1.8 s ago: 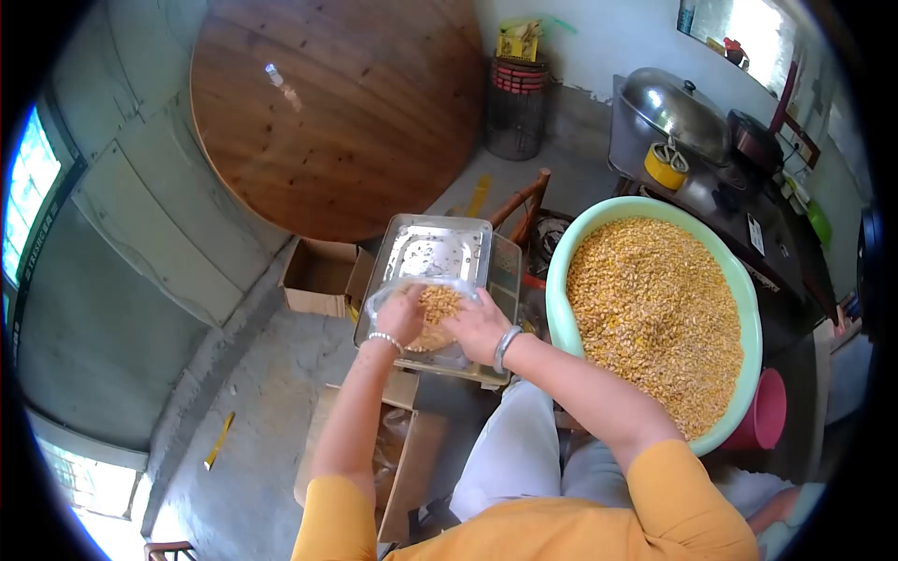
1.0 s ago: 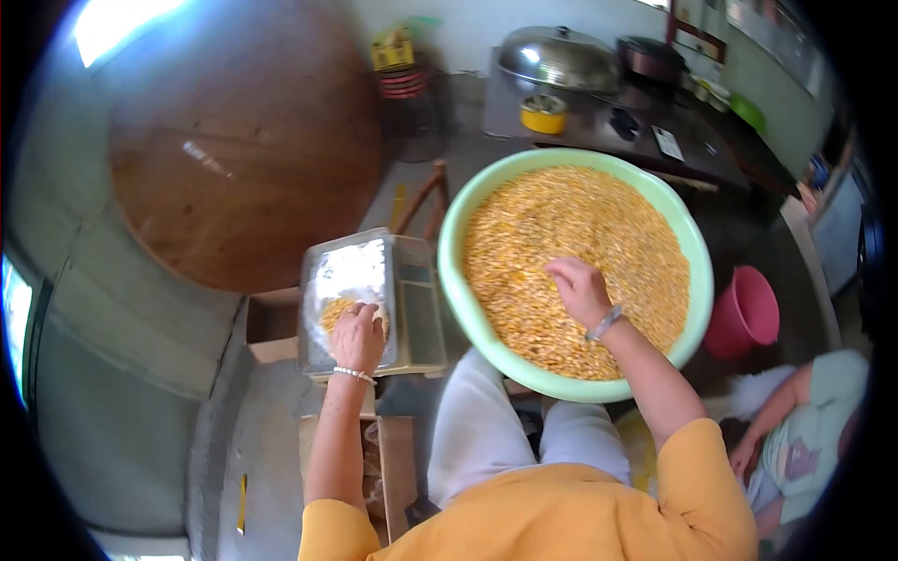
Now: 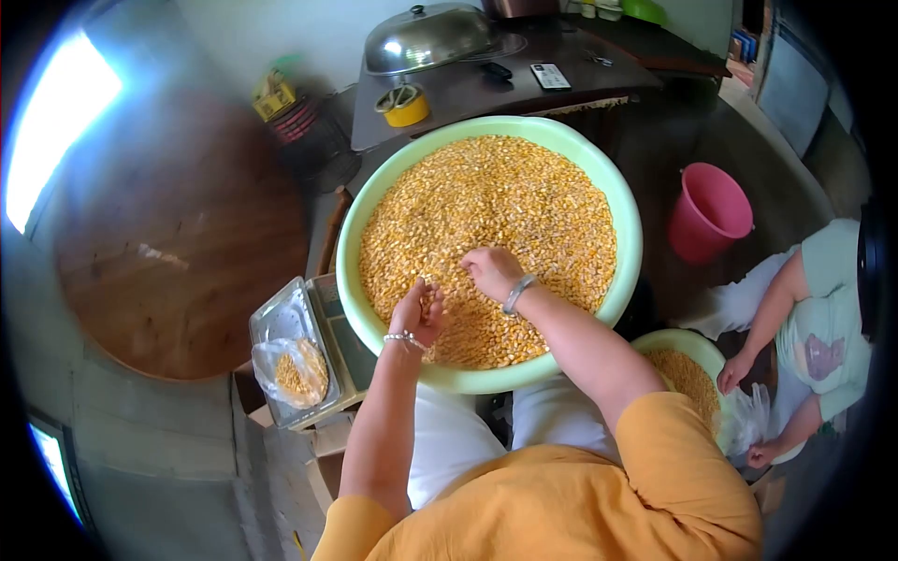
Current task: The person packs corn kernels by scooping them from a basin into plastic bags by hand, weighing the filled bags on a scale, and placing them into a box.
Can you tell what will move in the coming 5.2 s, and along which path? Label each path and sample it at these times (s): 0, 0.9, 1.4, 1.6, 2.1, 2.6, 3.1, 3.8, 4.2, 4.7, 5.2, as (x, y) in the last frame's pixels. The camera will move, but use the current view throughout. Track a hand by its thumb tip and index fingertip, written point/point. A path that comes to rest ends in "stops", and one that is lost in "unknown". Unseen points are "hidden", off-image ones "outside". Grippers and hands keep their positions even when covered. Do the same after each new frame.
clear plastic bag of corn kernels: (293, 373) (293, 373) (293, 373) (293, 373) (293, 373) (293, 373) (293, 373) (303, 365) (287, 365) (314, 282) (453, 294)
left hand: (420, 279)/(437, 291) (261, 360)/(267, 358) (253, 373)/(269, 361) (257, 371)/(266, 367) (453, 425)/(452, 422) (339, 408)/(344, 409) (277, 384)/(248, 373) (294, 357)/(272, 351) (233, 339)/(228, 335) (226, 257)/(219, 244) (431, 245)/(428, 235)
right hand: (471, 262)/(464, 265) (469, 269)/(465, 272) (473, 269)/(467, 270) (471, 269)/(466, 271) (467, 273)/(461, 276) (468, 267)/(462, 270) (468, 269)/(464, 271) (468, 266)/(463, 270) (469, 265)/(462, 268) (476, 250)/(471, 254) (441, 301)/(437, 256)

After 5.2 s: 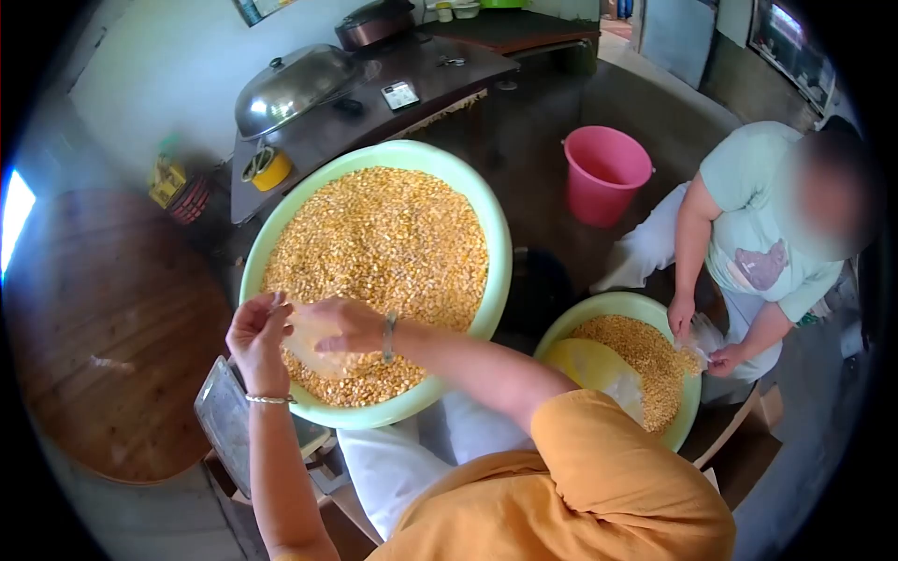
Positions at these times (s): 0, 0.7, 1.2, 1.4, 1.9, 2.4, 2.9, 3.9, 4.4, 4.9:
clear plastic bag of corn kernels: (317, 344) (315, 349) (331, 358) (345, 352) (340, 356) (345, 359) (338, 356) (345, 358) (349, 349) (340, 342)
left hand: (280, 307)/(275, 298) (276, 331)/(273, 317) (314, 319)/(290, 285) (339, 346)/(318, 321) (315, 346)/(314, 337) (329, 337)/(334, 326) (300, 343)/(297, 341) (325, 353)/(316, 340) (344, 345)/(334, 334) (322, 328)/(321, 331)
right hand: (318, 351)/(304, 310) (318, 298)/(318, 311) (315, 320)/(317, 332) (311, 307)/(312, 329) (315, 334)/(318, 341) (329, 320)/(327, 320) (319, 319)/(319, 326) (316, 323)/(322, 332) (318, 314)/(316, 317) (331, 294)/(339, 300)

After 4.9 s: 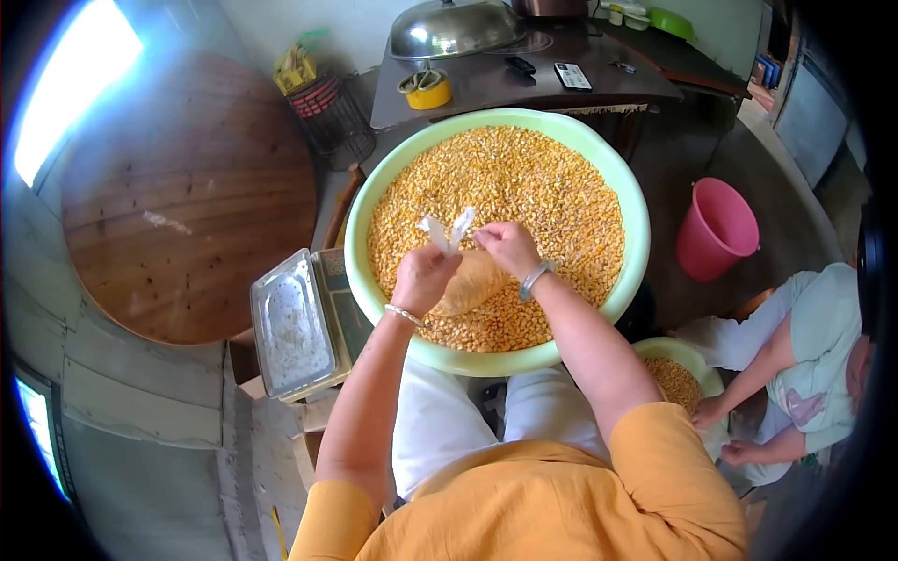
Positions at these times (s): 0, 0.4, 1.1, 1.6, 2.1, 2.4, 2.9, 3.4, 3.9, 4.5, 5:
clear plastic bag of corn kernels: (467, 279) (451, 276) (424, 281) (428, 283) (367, 292) (303, 395) (331, 476) (357, 470) hidden hidden hidden
left hand: (457, 258)/(452, 261) (440, 247)/(431, 252) (411, 245)/(410, 255) (419, 251)/(419, 261) (332, 258)/(333, 256) (280, 372)/(276, 367) (317, 469)/(314, 467) (346, 472)/(345, 473) (347, 456)/(346, 454) (403, 351)/(402, 337) (409, 218)/(389, 210)
right hand: (476, 230)/(478, 239) (468, 261)/(464, 250) (465, 253)/(464, 247) (484, 264)/(486, 266) (483, 266)/(483, 274) (480, 266)/(480, 270) (491, 245)/(489, 244) (504, 239)/(500, 238) (491, 268)/(489, 264) (574, 285)/(569, 280) (596, 287)/(595, 287)

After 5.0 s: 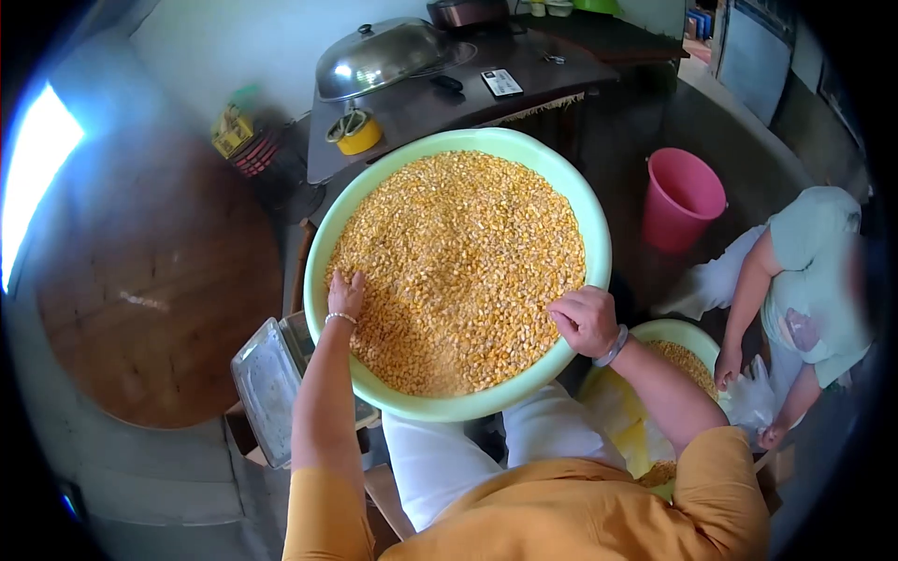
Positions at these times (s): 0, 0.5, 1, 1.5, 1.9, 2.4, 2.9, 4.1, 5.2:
clear plastic bag: hidden hidden hidden hidden hidden (620, 408) (632, 375) (462, 390) (417, 306)
left hand: (361, 271)/(341, 266) (507, 299)/(506, 268) (448, 351)/(447, 315) (443, 369)/(430, 336) (414, 353)/(410, 345) (413, 354)/(409, 345) (410, 354)/(407, 347) (401, 353)/(408, 355) (395, 328)/(393, 331)
right hand: (559, 310)/(558, 310) (559, 309)/(556, 305) (559, 308)/(558, 310) (560, 311)/(559, 312) (645, 327)/(639, 322) (616, 394)/(616, 391) (666, 352)/(661, 353) (529, 403)/(508, 399) (442, 325)/(445, 315)

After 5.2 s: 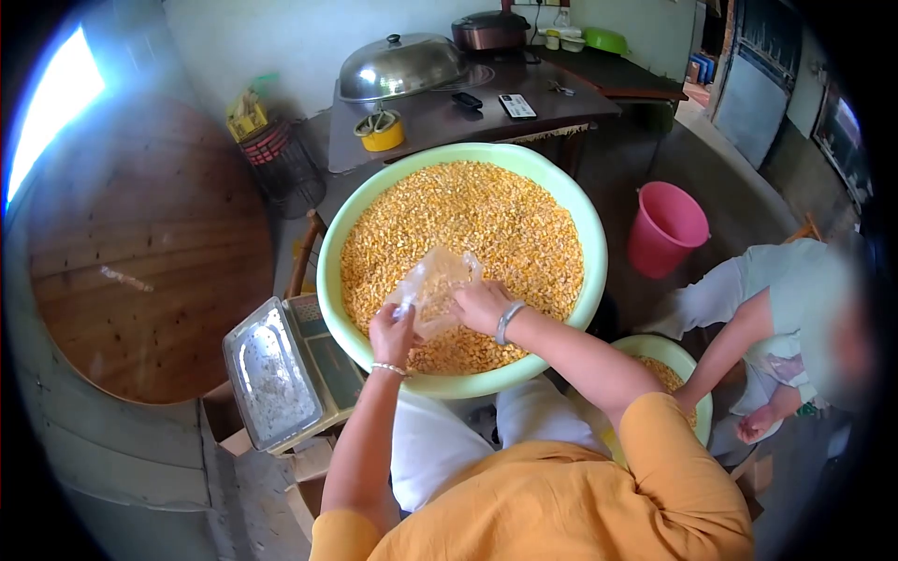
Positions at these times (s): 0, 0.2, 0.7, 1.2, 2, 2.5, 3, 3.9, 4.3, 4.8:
clear plastic bag: (436, 288) (430, 288) (432, 311) (436, 296) (431, 300) (431, 300) (429, 301) (425, 299) (438, 301) (437, 301)
left hand: (414, 305)/(410, 310) (394, 302)/(378, 283) (420, 325)/(408, 309) (424, 328)/(417, 309) (390, 304)/(381, 302) (387, 302)/(380, 303) (381, 303)/(376, 301) (389, 315)/(377, 300) (395, 311)/(379, 309) (392, 310)/(383, 312)
right hand: (459, 306)/(460, 298) (458, 320)/(461, 319) (475, 310)/(476, 302) (447, 340)/(440, 331) (474, 276)/(462, 271) (499, 279)/(511, 275) (476, 246)/(484, 260) (440, 298)/(430, 298) (495, 282)/(498, 276) (492, 264)/(499, 272)

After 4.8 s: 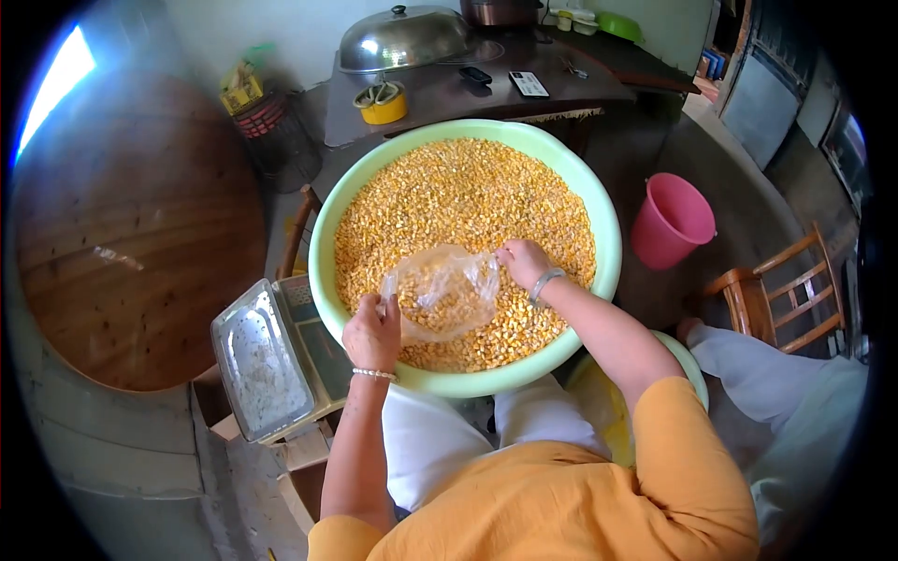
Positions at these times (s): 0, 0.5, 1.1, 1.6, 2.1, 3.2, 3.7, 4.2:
clear plastic bag: (441, 292) (429, 296) (421, 303) (437, 295) stops
right hand: (499, 252)/(506, 261) (458, 264)/(460, 260) (418, 276)/(408, 280) (508, 249)/(506, 246) (501, 260)/(501, 267) (416, 288)/(410, 286) (504, 265)/(509, 259) (497, 245)/(507, 253)

